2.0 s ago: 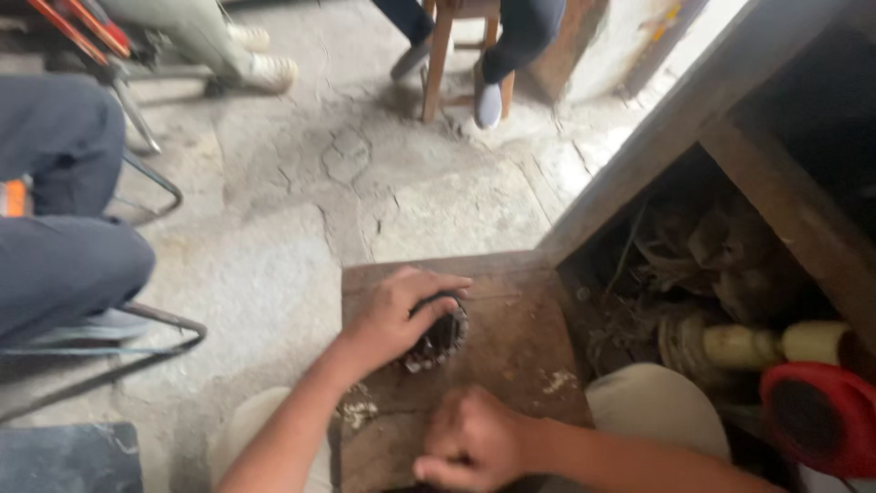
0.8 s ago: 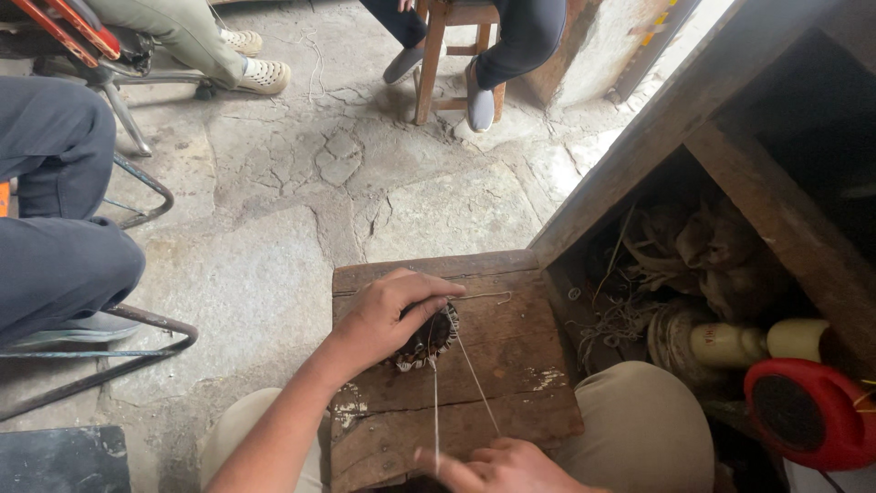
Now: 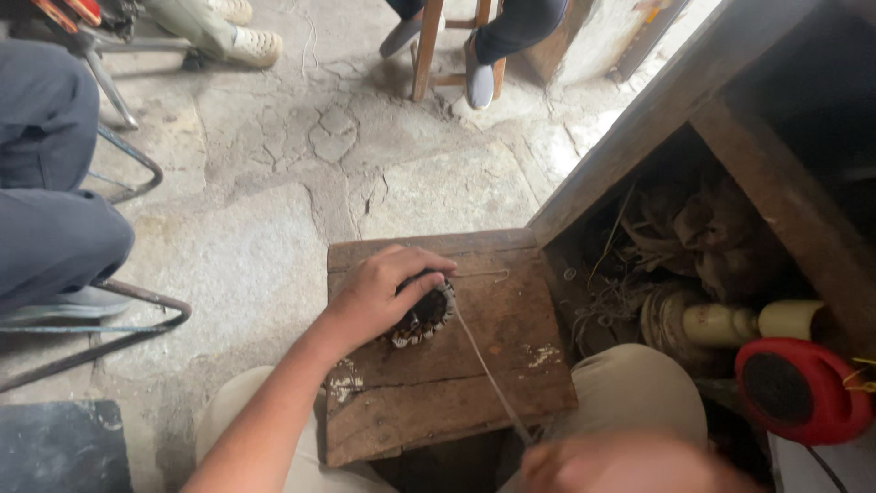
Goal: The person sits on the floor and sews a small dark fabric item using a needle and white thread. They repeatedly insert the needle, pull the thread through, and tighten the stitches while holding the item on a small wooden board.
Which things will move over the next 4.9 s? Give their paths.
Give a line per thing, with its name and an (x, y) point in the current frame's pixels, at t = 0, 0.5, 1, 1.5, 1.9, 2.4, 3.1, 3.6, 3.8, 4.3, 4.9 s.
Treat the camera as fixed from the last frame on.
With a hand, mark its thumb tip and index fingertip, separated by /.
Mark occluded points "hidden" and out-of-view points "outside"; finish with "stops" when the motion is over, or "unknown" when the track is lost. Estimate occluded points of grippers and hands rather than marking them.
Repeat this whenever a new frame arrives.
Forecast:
round dark stator with white lacing: (419, 310) (408, 297) (404, 294) (414, 291) (412, 292) (417, 294) (421, 296) (421, 291) (418, 288) (424, 290) (424, 294)
white thread: hidden hidden (423, 265) (444, 263) (433, 267) (438, 266) (441, 267) (440, 271) (437, 283) (445, 328) (452, 345)
left hand: (442, 279)/(450, 266) (432, 267)/(436, 246) (415, 250)/(426, 239) (427, 253)/(435, 242) (426, 251)/(436, 239) (428, 249)/(440, 241) (431, 251)/(441, 244) (430, 249)/(438, 243) (430, 249)/(439, 244) (433, 250)/(441, 244) (443, 262)/(445, 252)

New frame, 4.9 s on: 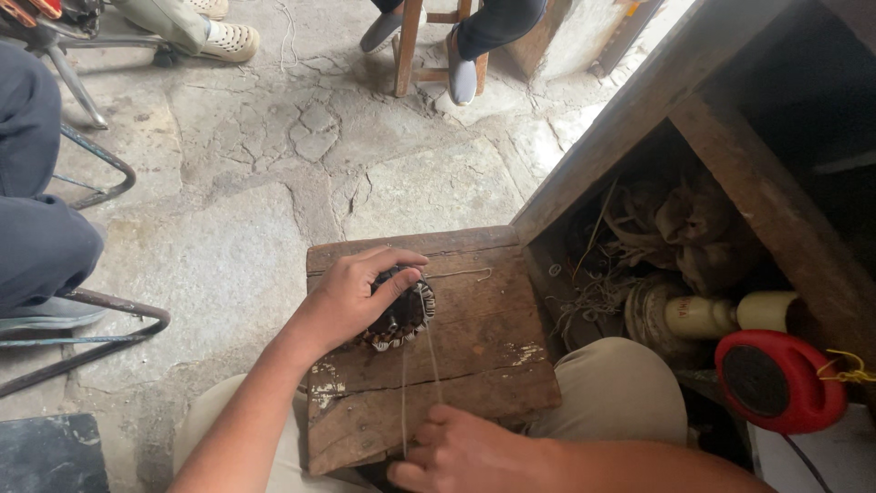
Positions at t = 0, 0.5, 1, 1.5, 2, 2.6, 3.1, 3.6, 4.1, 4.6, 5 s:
round dark stator with white lacing: (401, 310) (399, 314) (399, 314) (389, 308) (380, 305) stops
white thread: (433, 359) (485, 337) (418, 252) (411, 250) (402, 248) (407, 260) (412, 269) (408, 277) (396, 274) (398, 267) (403, 256)
left hand: (420, 276)/(422, 264) (417, 283)/(417, 274) (414, 294)/(434, 290) (393, 266)/(414, 262) (386, 264)/(405, 254) (387, 261)/(412, 244) (404, 274)/(419, 237) (400, 277)/(416, 238) (390, 270)/(413, 234) (386, 259)/(413, 237) (387, 259)/(410, 239)
right hand: (433, 488)/(416, 466) (687, 473)/(669, 466) (492, 280)/(497, 251) (420, 338)/(420, 328) (403, 292)/(397, 280) (396, 282)/(399, 264) (420, 272)/(428, 256) (415, 288)/(418, 281) (404, 299)/(403, 288) (401, 287)/(392, 281) (405, 278)/(406, 269)

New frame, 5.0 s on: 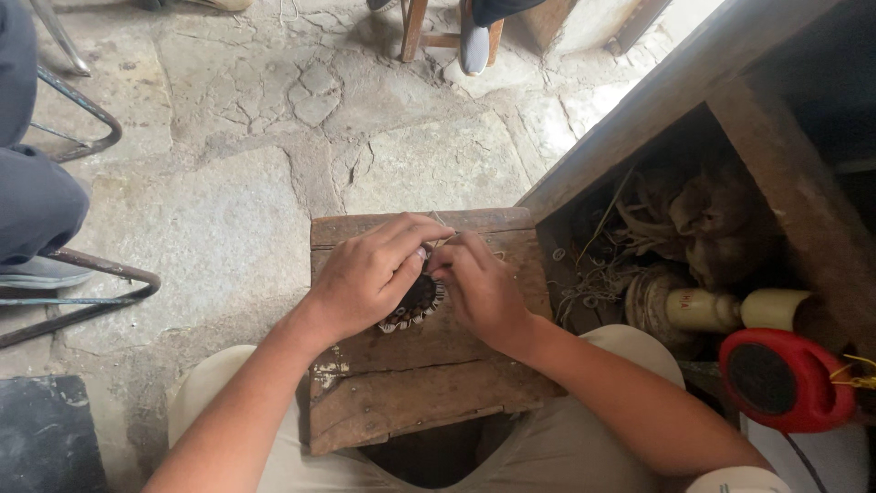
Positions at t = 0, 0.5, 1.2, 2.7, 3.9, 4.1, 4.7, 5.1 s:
white thread: (434, 246) (425, 258) (423, 266) (431, 335) (444, 359) (447, 364) (512, 353) (456, 377)
left hand: (421, 250)/(444, 230) (412, 242)/(440, 222) (409, 244)/(439, 210) (436, 237)/(446, 201) (407, 226)/(408, 178) (407, 223)/(406, 181) (419, 225)/(427, 208) (415, 227)/(425, 213)
right hand: (435, 268)/(437, 260) (427, 285)/(424, 269) (422, 294)/(422, 280) (421, 486)/(394, 472) unknown

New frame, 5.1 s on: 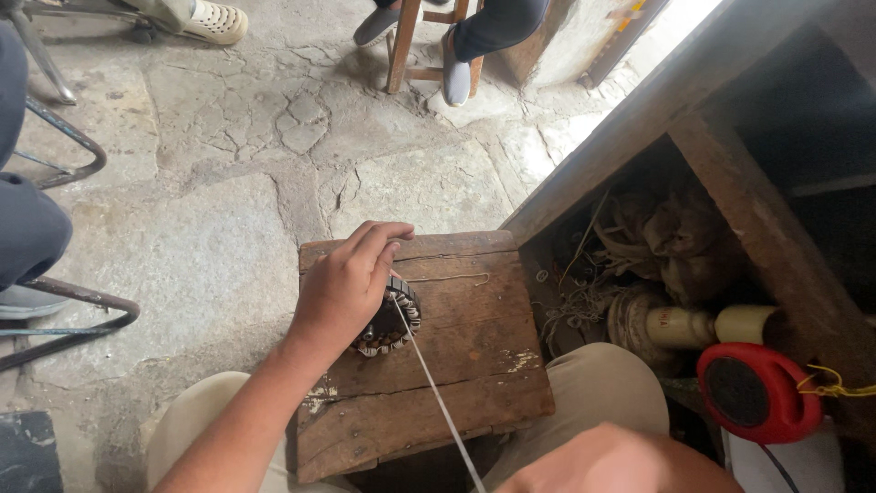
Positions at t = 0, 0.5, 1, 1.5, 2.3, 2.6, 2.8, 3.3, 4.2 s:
round dark stator with white lacing: (386, 316) (382, 321) (374, 317) (382, 316) (395, 304) (385, 302) (389, 302) (413, 305) (426, 307)
white thread: (435, 390) (424, 341) (413, 297) (404, 258) (379, 245) (357, 260) (357, 260) (372, 273) (384, 277)
left hand: (395, 247)/(405, 234) (417, 269)/(415, 255) (408, 299)/(405, 290) (412, 278)/(413, 275) (384, 253)/(380, 235) (346, 290)/(345, 275) (346, 313)/(339, 289) (378, 325)/(370, 318) (401, 335)/(385, 307)
right hand: outside (511, 231)/(519, 195) (428, 324)/(422, 313) (410, 327)/(409, 281) (431, 301)/(438, 288) (423, 300)/(429, 250) (415, 312)/(414, 266) (432, 306)/(429, 260) (447, 305)/(460, 271)

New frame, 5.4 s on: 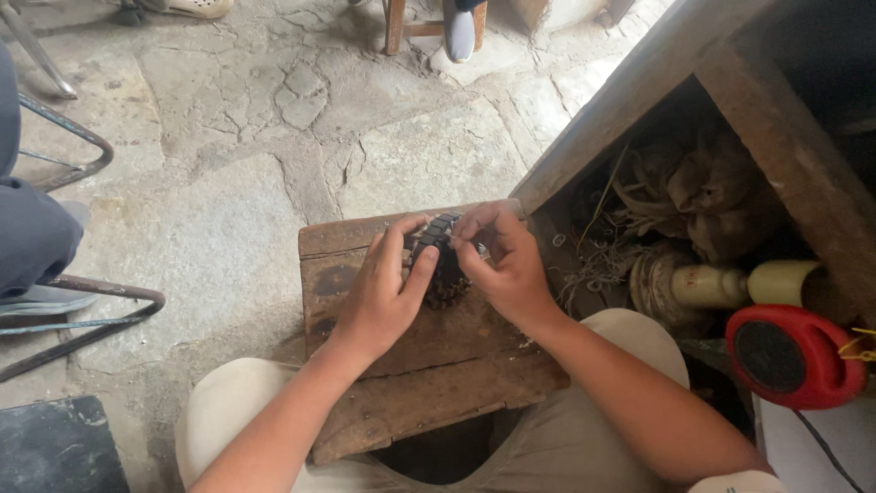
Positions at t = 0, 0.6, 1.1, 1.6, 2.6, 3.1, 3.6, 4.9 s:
white thread: (452, 233) (450, 235) (463, 245) (451, 254) (461, 249) (454, 244) (459, 248) (450, 256)
left hand: (433, 253)/(419, 220) (434, 254)/(447, 197) (433, 255)/(439, 199) (433, 260)/(443, 206) (444, 260)/(452, 205) stops
right hand: (459, 245)/(469, 234) (462, 249)/(463, 228) (498, 288)/(487, 244) (519, 237)/(529, 179) (458, 289)/(474, 222) (469, 263)/(468, 250) (454, 267)/(469, 235) (458, 266)/(464, 253)

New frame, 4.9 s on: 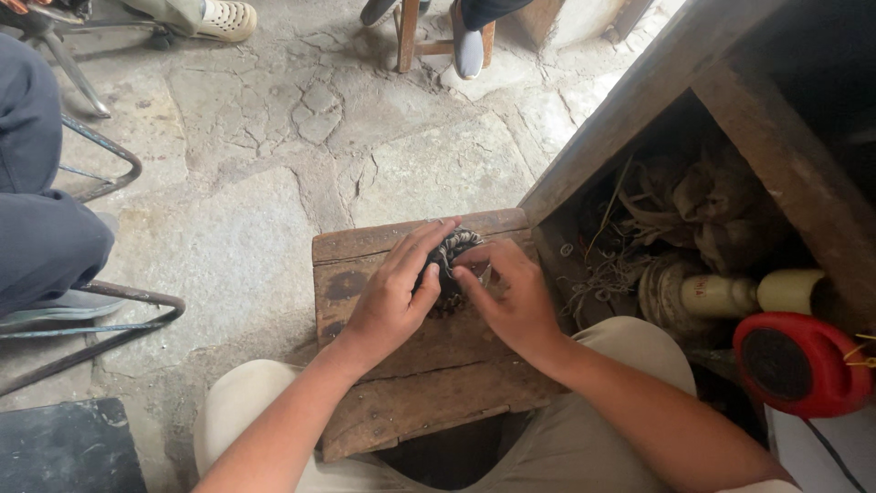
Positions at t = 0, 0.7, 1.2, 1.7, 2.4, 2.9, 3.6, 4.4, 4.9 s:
right hand: (457, 274)/(463, 261) (873, 473)/outside (470, 273)/(473, 242) (456, 281)/(461, 268) (450, 281)/(459, 257) (451, 281)/(456, 269) (521, 348)/(653, 263) (452, 285)/(454, 255) (451, 286)/(455, 265)

